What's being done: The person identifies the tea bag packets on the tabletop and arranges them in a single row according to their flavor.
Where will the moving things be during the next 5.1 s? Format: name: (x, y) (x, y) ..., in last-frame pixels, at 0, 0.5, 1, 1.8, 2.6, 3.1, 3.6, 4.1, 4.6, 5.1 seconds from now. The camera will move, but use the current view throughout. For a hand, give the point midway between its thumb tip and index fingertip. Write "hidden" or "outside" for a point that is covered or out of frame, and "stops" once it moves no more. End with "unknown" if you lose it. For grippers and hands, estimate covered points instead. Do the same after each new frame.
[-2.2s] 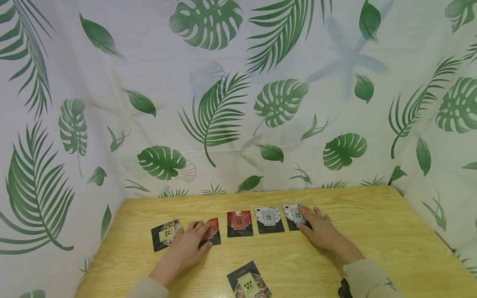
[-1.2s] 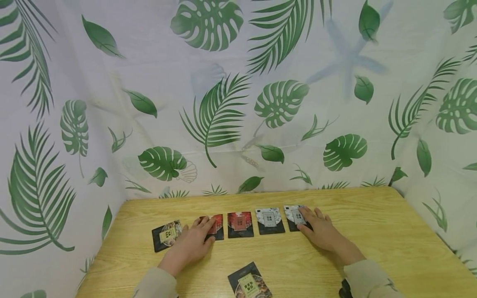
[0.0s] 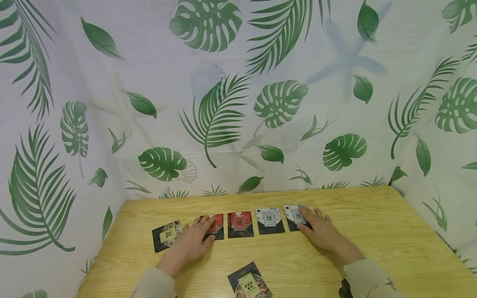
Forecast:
black tea packet with yellow label: (168, 236) (168, 236) (168, 237) (169, 235) (171, 236) (174, 236) (176, 235) (178, 234) (181, 232) (181, 231)
left hand: (225, 220) (217, 221) (200, 222) (188, 227) (181, 226) (187, 227) (190, 226) (194, 224) (196, 222) (197, 221)

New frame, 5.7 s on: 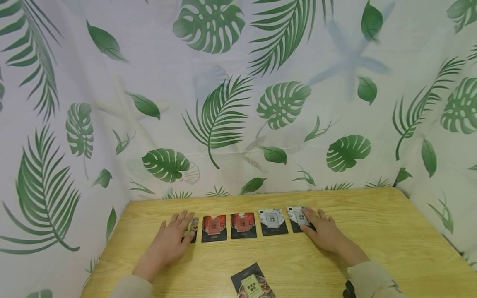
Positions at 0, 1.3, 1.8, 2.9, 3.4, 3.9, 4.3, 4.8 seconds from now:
black tea packet with yellow label: (253, 286) (253, 286) (253, 286) (253, 278) (250, 277) (247, 277) (238, 277) (222, 278)
left hand: (205, 216) (262, 264) (263, 269) (269, 267) (266, 269) (266, 275) (256, 274) (240, 272)

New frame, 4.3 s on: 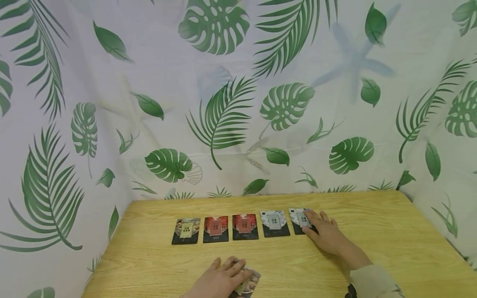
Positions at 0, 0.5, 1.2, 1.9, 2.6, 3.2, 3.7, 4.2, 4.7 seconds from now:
black tea packet with yellow label: (239, 279) (223, 279) (200, 277) (167, 270) (158, 261) (154, 251) (156, 244) (157, 239) (158, 234)
left hand: (257, 276) (241, 274) (219, 265) (191, 256) (183, 248) (179, 239) (180, 231) unknown

